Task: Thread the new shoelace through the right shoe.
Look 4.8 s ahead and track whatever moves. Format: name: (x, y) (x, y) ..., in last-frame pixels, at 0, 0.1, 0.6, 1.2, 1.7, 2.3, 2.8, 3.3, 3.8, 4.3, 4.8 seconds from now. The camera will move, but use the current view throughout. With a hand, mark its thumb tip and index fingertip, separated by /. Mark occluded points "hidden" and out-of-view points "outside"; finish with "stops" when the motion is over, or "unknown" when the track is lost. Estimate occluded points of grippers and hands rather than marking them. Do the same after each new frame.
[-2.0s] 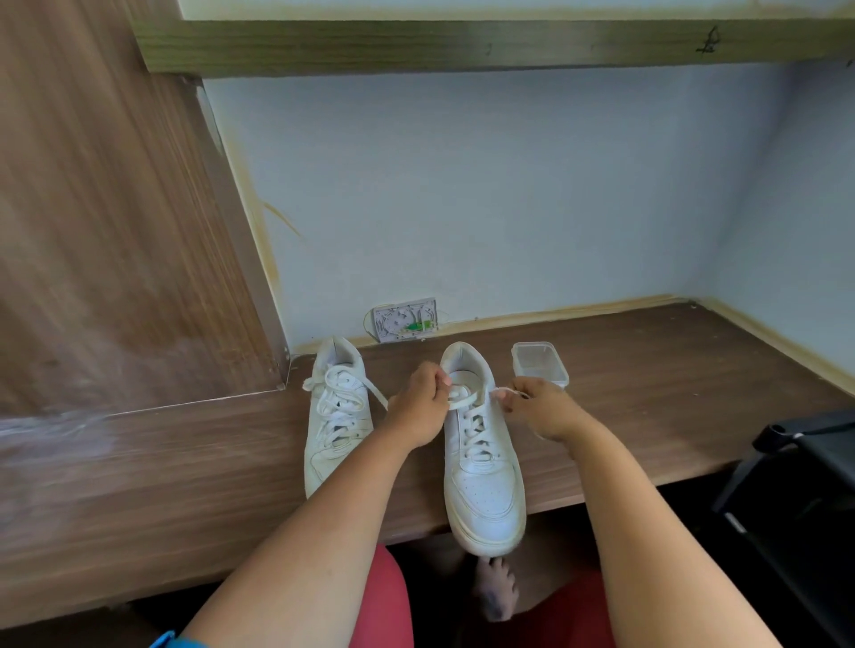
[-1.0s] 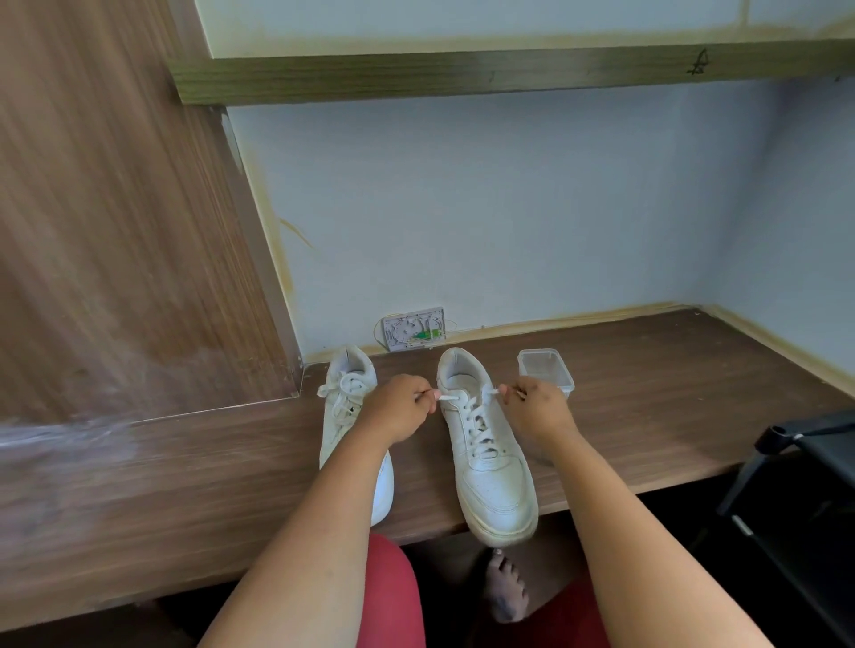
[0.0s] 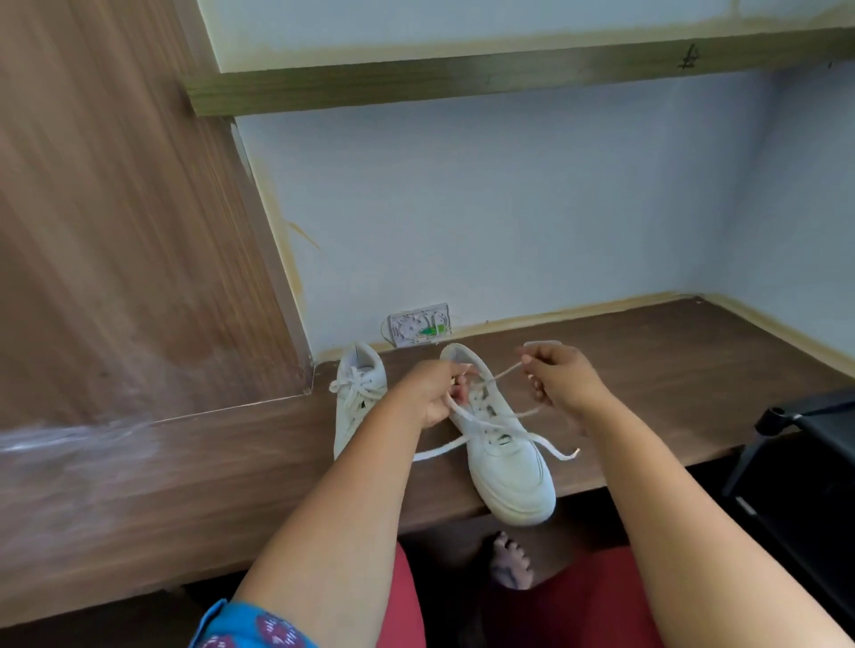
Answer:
white sneaker: (501, 444) (500, 444) (500, 445) (500, 447) (501, 450) (494, 437) (497, 440) (460, 433) stops
white shoelace: (489, 408) (492, 410) (488, 397) (486, 390) (485, 401) (469, 393) (474, 397) (456, 389) (459, 409) (456, 419) (465, 400)
left hand: (467, 375)/(477, 372) (489, 375)/(496, 367) (472, 358)/(485, 350) (463, 352)/(475, 370) (486, 374)/(490, 389) (379, 422)/(385, 441) (449, 387)/(446, 397) (429, 384)/(429, 390) (442, 428)/(444, 437) (445, 387)/(454, 392) (459, 394)/(463, 383)
right hand: (525, 359)/(513, 355) (505, 363)/(489, 360) (486, 344)/(484, 341) (538, 344)/(539, 378) (475, 382)/(485, 406) (517, 374)/(526, 385) (489, 387)/(498, 398) (490, 388)/(483, 390) (456, 387)/(447, 397) (449, 400)/(450, 412) (487, 371)/(492, 386)

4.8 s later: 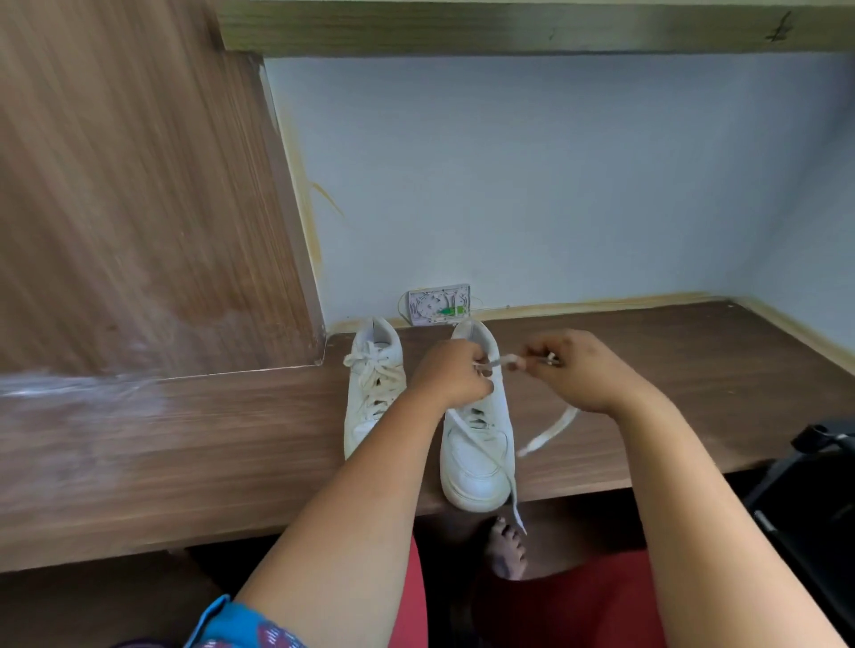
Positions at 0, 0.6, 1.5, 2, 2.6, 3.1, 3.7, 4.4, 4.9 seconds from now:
white shoelace: (489, 387) (481, 373) (480, 377) (481, 385) (479, 375) stops
left hand: (481, 380)/(487, 369) (482, 345)/(488, 342) (440, 349)/(446, 353) (469, 362)/(474, 357) stops
right hand: (517, 359)/(522, 375) (493, 338)/(493, 350) (516, 395)/(535, 389) (519, 409)/(510, 408) (532, 303)/(528, 300) (476, 350)/(484, 349) (466, 359)/(479, 370) (473, 376)/(479, 366) (498, 375)/(491, 363)

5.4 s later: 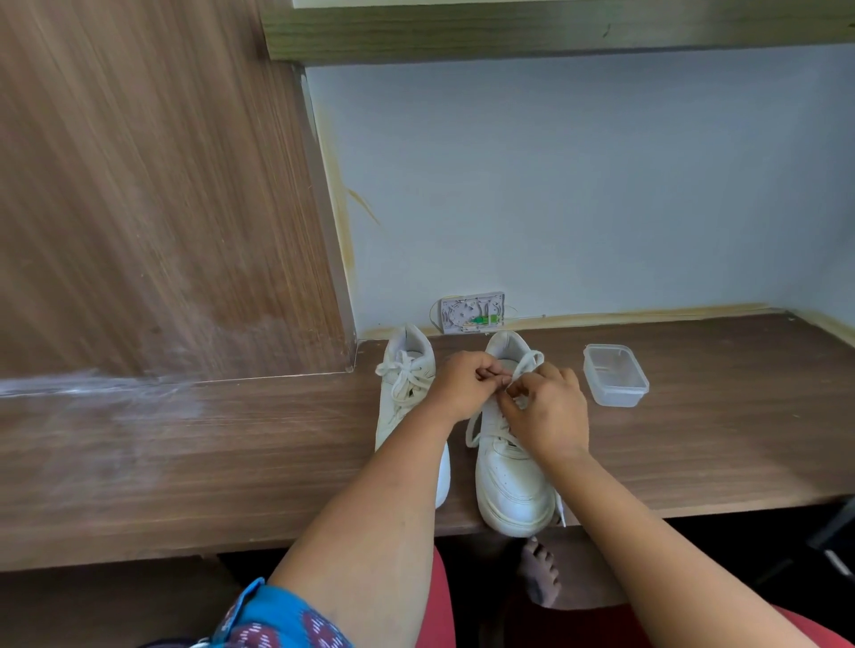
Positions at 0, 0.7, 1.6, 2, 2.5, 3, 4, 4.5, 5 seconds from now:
white shoelace: (508, 389) (514, 403) (512, 395) (512, 396) (499, 386) (496, 383) (512, 358) (517, 380) (514, 384)
left hand: (504, 380)/(504, 376) (504, 382)/(505, 380) (503, 381)/(503, 372) (508, 369)/(488, 371) (492, 335)/(508, 346) (424, 309)/(437, 312) (487, 346)/(499, 345) (503, 375)/(505, 370) (497, 372)/(503, 373)
right hand: (501, 394)/(513, 399) (565, 437)/(583, 431) (517, 354)/(526, 349) (528, 397)/(527, 400) (483, 419)/(487, 419) (521, 391)/(554, 430) (561, 326)/(557, 319) (533, 367)/(528, 370) (529, 368)/(518, 371)

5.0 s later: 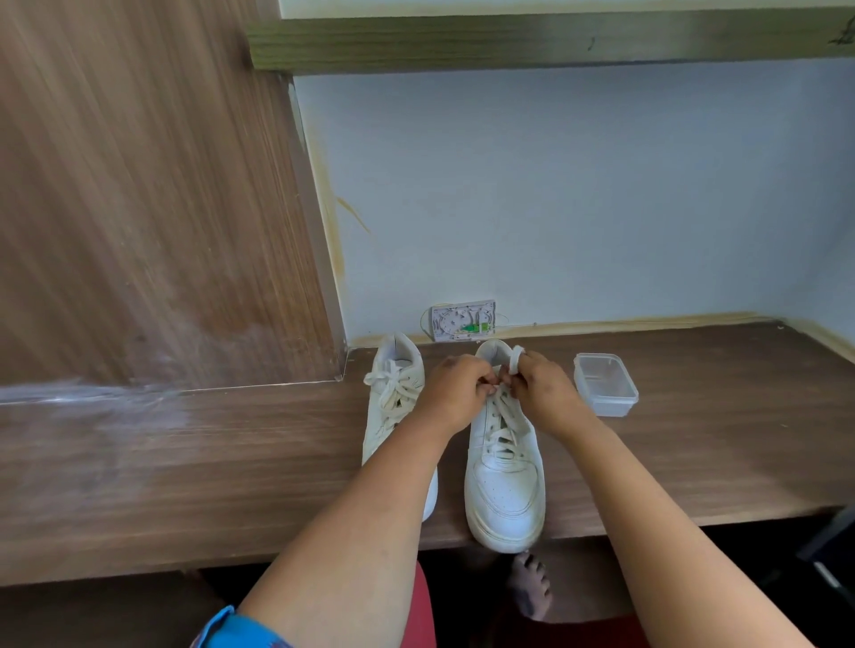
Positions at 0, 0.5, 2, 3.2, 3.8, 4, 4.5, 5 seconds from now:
left hand: (485, 382)/(492, 383) (491, 384)/(492, 384) (491, 389)/(494, 388) (499, 388)/(488, 382) (481, 371)/(487, 352) (478, 358)/(487, 359) (495, 387)/(495, 373) (479, 366)/(481, 352)
right hand: (517, 377)/(506, 380) (504, 383)/(512, 390) (498, 410)/(506, 407) (504, 516)/(528, 515) (534, 507)/(548, 520) (536, 500)/(549, 514) (539, 493)/(562, 504) (564, 496)/(597, 505)

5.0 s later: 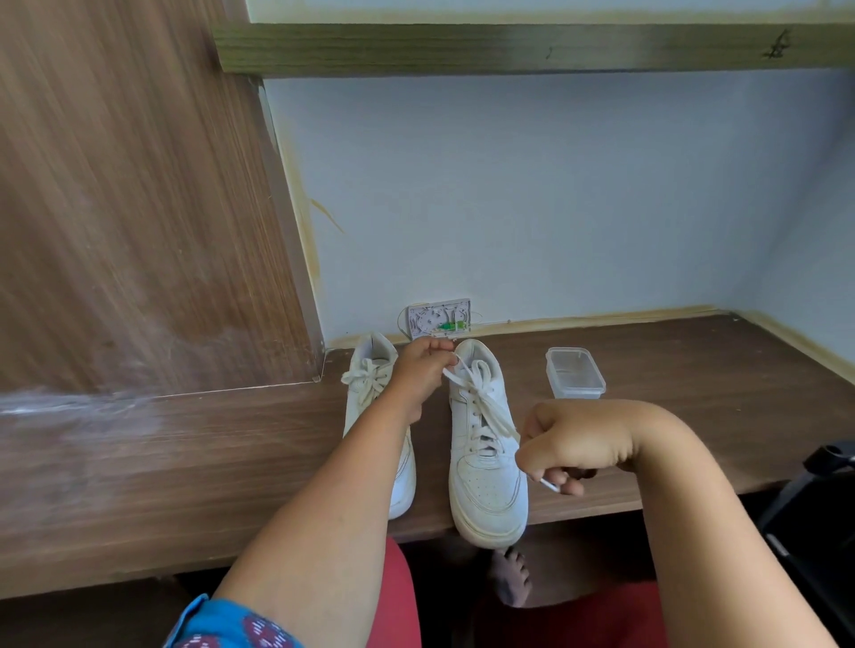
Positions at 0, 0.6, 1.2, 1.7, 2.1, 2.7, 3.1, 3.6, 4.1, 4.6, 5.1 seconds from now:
white sneaker: (485, 445) (485, 445) (485, 445) (479, 453) (467, 449) (471, 448) (470, 448) (470, 449) (473, 446) stops
left hand: (454, 361)/(455, 348) (450, 369)/(448, 356) (474, 384)/(475, 380) (465, 382)/(473, 387) (462, 380)/(472, 385) (468, 385)/(477, 382) (467, 382)/(472, 379) (464, 387)/(473, 386) (475, 383)/(480, 381) stops
right hand: (531, 478)/(561, 485) (499, 409)/(494, 409) (489, 396)/(491, 405) (483, 398)/(495, 406) (481, 415)/(483, 415) (486, 395)/(491, 402) (479, 396)/(494, 402) (477, 415)/(492, 410) (476, 393)/(492, 403) (486, 384)/(492, 391) (484, 369)/(482, 377)

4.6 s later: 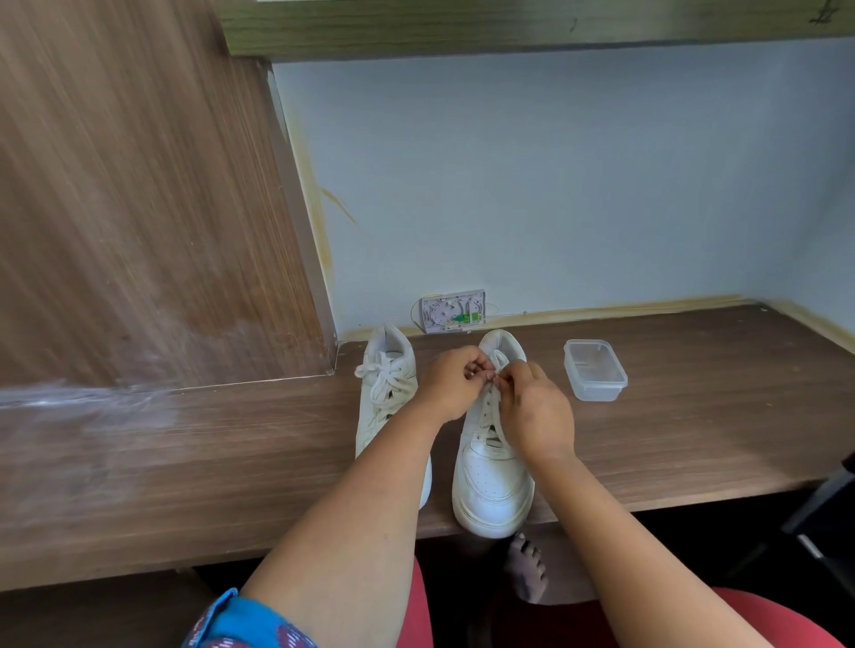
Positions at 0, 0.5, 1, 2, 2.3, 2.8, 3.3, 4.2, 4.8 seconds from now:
left hand: (487, 375)/(494, 375) (492, 380)/(492, 377) (491, 375)/(490, 377) (485, 397)/(484, 389) (491, 394)/(493, 393) (491, 396)/(495, 374) (484, 397)/(488, 379) (483, 382)/(491, 379) (486, 378)/(478, 373)
right hand: (503, 378)/(509, 385) (502, 362)/(499, 370) (514, 340)/(510, 349) (527, 346)/(522, 337) (525, 348)/(524, 338) (517, 371)/(508, 369) (516, 372)/(506, 367) (506, 373)/(499, 379) (501, 370)/(503, 375)

